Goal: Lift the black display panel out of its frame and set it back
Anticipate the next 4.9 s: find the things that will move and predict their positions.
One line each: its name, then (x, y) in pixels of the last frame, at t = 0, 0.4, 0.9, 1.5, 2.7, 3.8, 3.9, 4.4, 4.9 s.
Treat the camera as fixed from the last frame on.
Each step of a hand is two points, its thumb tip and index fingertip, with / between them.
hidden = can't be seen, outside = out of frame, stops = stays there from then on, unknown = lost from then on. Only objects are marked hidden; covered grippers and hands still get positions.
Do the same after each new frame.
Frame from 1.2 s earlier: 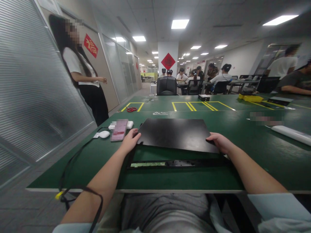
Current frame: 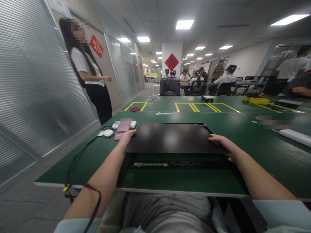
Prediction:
left hand: (138, 129)/(138, 127) (138, 128)/(139, 125) (137, 131)/(137, 127) (142, 135)/(143, 130) (147, 136)/(144, 131) (146, 137)/(144, 130) (146, 137)/(144, 130) (147, 137)/(144, 130) (147, 138)/(146, 132)
right hand: (208, 139)/(204, 134) (212, 137)/(210, 131) (214, 135)/(213, 130) (216, 136)/(215, 132) (219, 137)/(216, 133) (219, 138)/(215, 136) stops

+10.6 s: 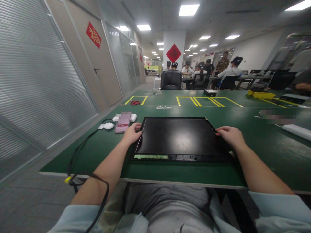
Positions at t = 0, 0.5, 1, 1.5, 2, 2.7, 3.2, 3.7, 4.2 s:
left hand: (142, 133)/(142, 126) (141, 134)/(142, 127) (138, 132)/(138, 125) (139, 134)/(142, 124) (140, 130)/(139, 122) (142, 127)/(138, 121) (142, 125)/(143, 123) (142, 122)/(143, 120) (144, 124)/(144, 119)

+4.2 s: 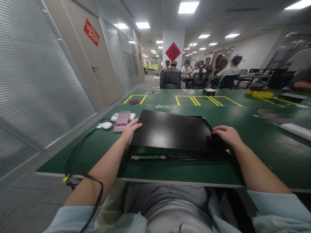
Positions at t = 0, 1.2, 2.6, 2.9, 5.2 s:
black display panel: (174, 129) (176, 123) (227, 116) (233, 116) (227, 118)
left hand: (143, 124)/(143, 118) (135, 122)/(137, 117) (145, 130)/(146, 128) stops
right hand: (215, 132)/(213, 131) (219, 124)/(216, 121) (237, 123)/(249, 115) (235, 124)/(253, 119) (220, 126)/(223, 124)

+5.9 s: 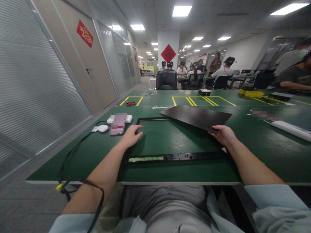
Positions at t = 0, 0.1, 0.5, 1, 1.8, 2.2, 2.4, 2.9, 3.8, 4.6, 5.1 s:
black display panel: (198, 117) (196, 117) (191, 119) (179, 123) (165, 125) (165, 128) (167, 128) (171, 130) (172, 132) stops
left hand: (142, 133)/(143, 128) (141, 130)/(141, 126) (140, 128)/(140, 125) (136, 123)/(136, 121) (128, 124)/(125, 116) unknown
right hand: (211, 128)/(212, 123) (212, 128)/(213, 123) (215, 128)/(214, 122) (221, 126)/(217, 120) (212, 126)/(209, 125) (211, 125)/(210, 125) (212, 125)/(211, 125) (215, 126)/(217, 124) (215, 130)/(212, 128) (211, 134)/(207, 133) (213, 136)/(207, 132)

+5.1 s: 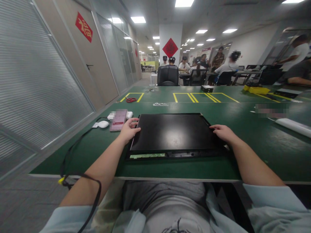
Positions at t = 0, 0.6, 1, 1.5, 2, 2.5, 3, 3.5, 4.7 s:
left hand: (141, 130)/(138, 121) (141, 132)/(139, 123) (140, 131)/(141, 125) (137, 129)/(139, 124) (135, 131)/(135, 122) stops

